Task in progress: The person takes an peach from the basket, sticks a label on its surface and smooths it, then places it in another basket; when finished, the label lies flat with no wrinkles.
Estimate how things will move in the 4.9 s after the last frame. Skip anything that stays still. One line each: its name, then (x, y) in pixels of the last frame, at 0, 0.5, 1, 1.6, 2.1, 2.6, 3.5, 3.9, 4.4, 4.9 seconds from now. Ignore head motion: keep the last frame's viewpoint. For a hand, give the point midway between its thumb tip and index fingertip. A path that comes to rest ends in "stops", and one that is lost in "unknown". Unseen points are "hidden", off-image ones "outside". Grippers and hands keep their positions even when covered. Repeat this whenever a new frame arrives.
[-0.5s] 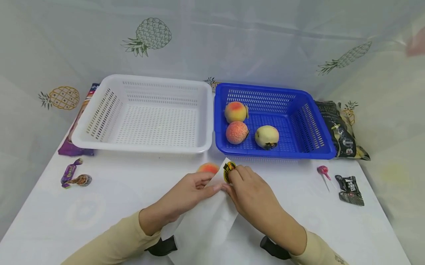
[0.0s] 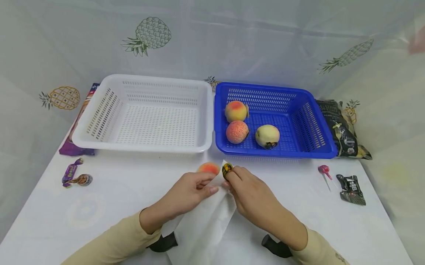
round black and gold label: (228, 171) (232, 171) (233, 174) (236, 178) (237, 182) (241, 188) (249, 176) (246, 171) (229, 162) (220, 171)
white label backing sheet: (203, 219) (199, 217) (198, 216) (197, 216) (194, 216) (194, 220) (196, 223) (198, 227) stops
left hand: (219, 192) (220, 191) (218, 192) (212, 193) (207, 197) (207, 201) (224, 209) (218, 181) (213, 166) (215, 167)
right hand: (226, 185) (231, 186) (237, 188) (245, 186) (247, 188) (252, 192) (254, 180) (250, 172) (236, 172) (226, 183)

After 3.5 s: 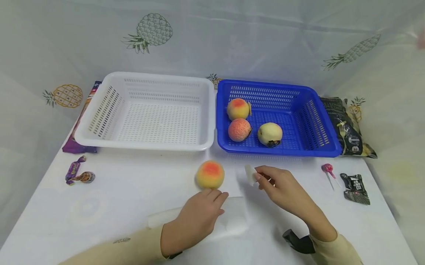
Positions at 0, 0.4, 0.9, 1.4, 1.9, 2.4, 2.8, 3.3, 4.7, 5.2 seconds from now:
yellow-red peach: (210, 175) (212, 175) (211, 173) (212, 175) (211, 172) (216, 175) (221, 180) (223, 179) (267, 135) (270, 131)
round black and gold label: (251, 174) (247, 170) (230, 161) (221, 170) (221, 166) (226, 168) (231, 178) (234, 180) (278, 137) (280, 132)
left hand: (226, 208) (219, 180) (215, 165) (217, 166) (215, 162) (215, 164) (222, 169) (226, 172) (272, 133) (275, 126)
right hand: (256, 179) (252, 170) (238, 171) (227, 181) (228, 183) (246, 182) (235, 169) (237, 168) (339, 133) (312, 123)

